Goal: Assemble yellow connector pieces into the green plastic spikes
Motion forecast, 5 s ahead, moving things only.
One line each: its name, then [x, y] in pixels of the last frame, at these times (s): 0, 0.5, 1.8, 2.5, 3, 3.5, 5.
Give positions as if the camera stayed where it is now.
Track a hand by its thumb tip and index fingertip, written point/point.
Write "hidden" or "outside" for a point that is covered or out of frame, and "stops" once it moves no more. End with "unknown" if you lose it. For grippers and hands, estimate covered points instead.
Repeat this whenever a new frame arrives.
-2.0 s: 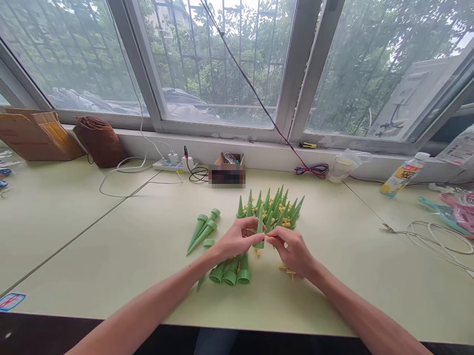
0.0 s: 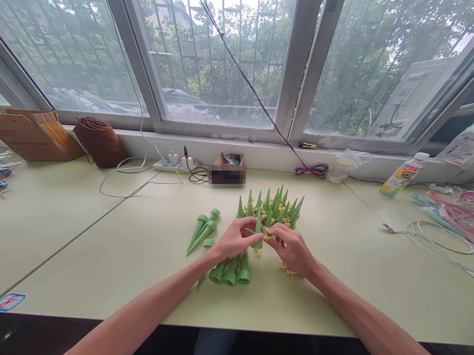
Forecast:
right hand: [266, 238]/[264, 237] [266, 239]/[268, 246] [265, 240]/[263, 234] [268, 238]/[265, 234] [270, 235]/[269, 238] [272, 231]/[274, 244] [270, 235]/[274, 250]

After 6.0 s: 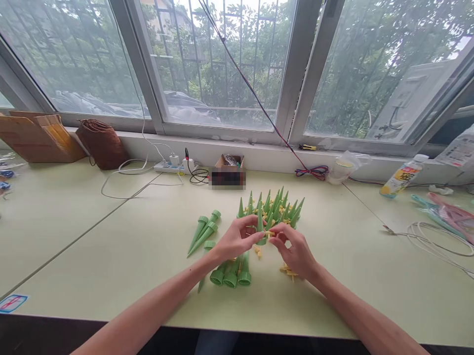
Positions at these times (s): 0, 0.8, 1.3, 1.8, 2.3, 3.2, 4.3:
green plastic spike: [261, 229] [262, 230] [260, 230] [262, 232] [264, 235] [271, 240] [258, 229]
left hand: [267, 233]/[267, 230] [268, 238]/[269, 234] [268, 236]/[269, 229] [268, 237]/[268, 232] [266, 243]/[269, 237] [262, 240]/[278, 237] [267, 230]/[265, 228]
right hand: [271, 237]/[271, 236] [272, 233]/[273, 241] [270, 237]/[267, 233] [270, 237]/[263, 232] [270, 240]/[265, 242] [268, 242]/[264, 247] [270, 239]/[266, 236]

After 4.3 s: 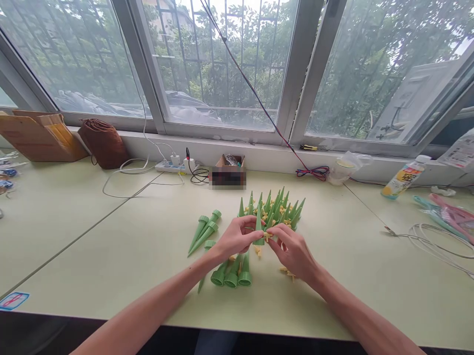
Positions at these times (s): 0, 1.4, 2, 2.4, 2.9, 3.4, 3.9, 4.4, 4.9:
green plastic spike: [258, 229] [264, 230] [267, 238] [263, 229] [263, 229] [262, 231] [262, 237] stops
left hand: [267, 230]/[265, 228] [266, 237]/[269, 231] [262, 239]/[271, 240] [265, 235]/[269, 232] [265, 235]/[267, 234] [264, 235]/[267, 232] [262, 237]/[266, 237] [261, 238]/[268, 238] [264, 241]/[268, 243]
right hand: [270, 239]/[266, 236] [272, 239]/[269, 245] [266, 242]/[273, 248] [268, 237]/[272, 243] [270, 235]/[273, 243] [273, 234]/[272, 241] [271, 238]/[276, 250] stops

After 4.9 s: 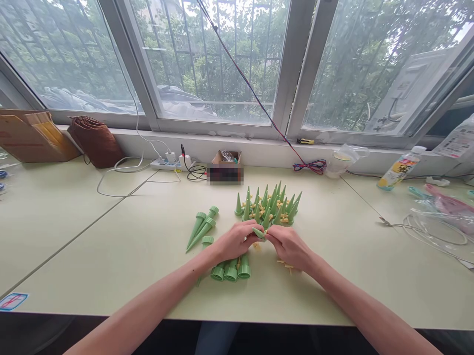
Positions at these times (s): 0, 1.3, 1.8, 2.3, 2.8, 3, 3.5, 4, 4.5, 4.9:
green plastic spike: [259, 234] [258, 233] [258, 232] [258, 227] [257, 224] stops
left hand: [260, 236]/[265, 238] [259, 233]/[265, 235] [259, 233]/[265, 233] [259, 227]/[264, 227] [258, 231]/[254, 235] [256, 234]/[252, 238] [256, 233]/[253, 233] [262, 237]/[254, 247] stops
right hand: [268, 234]/[274, 245] [274, 235]/[272, 244] [272, 234]/[271, 243] [264, 234]/[268, 239] [263, 243]/[274, 253] [261, 247]/[262, 250] [260, 250]/[258, 249] [263, 249]/[270, 256] [264, 249]/[270, 256] [263, 244]/[268, 251]

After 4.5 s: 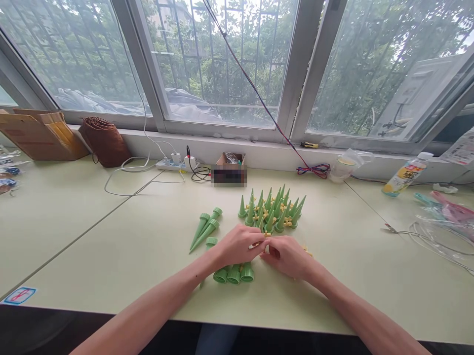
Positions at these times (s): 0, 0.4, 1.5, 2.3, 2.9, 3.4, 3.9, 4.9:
green plastic spike: [261, 226] [261, 226] [261, 226] [261, 226] [261, 227] [255, 215] [257, 219] [260, 222]
yellow connector valve: [267, 235] [267, 235] [267, 235] [267, 235] [267, 234] [263, 222] [267, 226] [267, 229]
small yellow connector cap: hidden hidden [268, 235] [276, 226] [276, 227] [276, 226] [273, 226] [271, 229]
left hand: [267, 240]/[258, 251] [265, 237]/[259, 248] [263, 235]/[266, 243] [264, 230]/[255, 239] [265, 234]/[256, 236] [259, 219]/[252, 226] [262, 222]/[254, 228] [263, 225]/[257, 229]
right hand: [267, 252]/[274, 259] [267, 247]/[272, 254] [270, 238]/[266, 238] [280, 225]/[279, 230] [280, 225]/[279, 231] [279, 224]/[278, 228] [277, 226]/[276, 228] [272, 231]/[269, 231]

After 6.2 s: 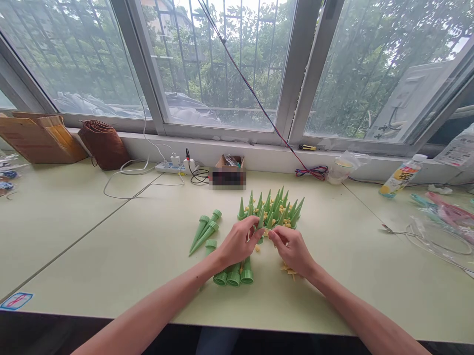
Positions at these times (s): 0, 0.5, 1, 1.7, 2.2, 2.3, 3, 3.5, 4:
right hand: [270, 231]/[274, 245] [267, 235]/[272, 247] [267, 236]/[267, 233] [269, 233]/[272, 243] [270, 232]/[274, 246] [270, 232]/[273, 245] [268, 235]/[268, 235] [267, 234]/[268, 240] [270, 234]/[278, 249]

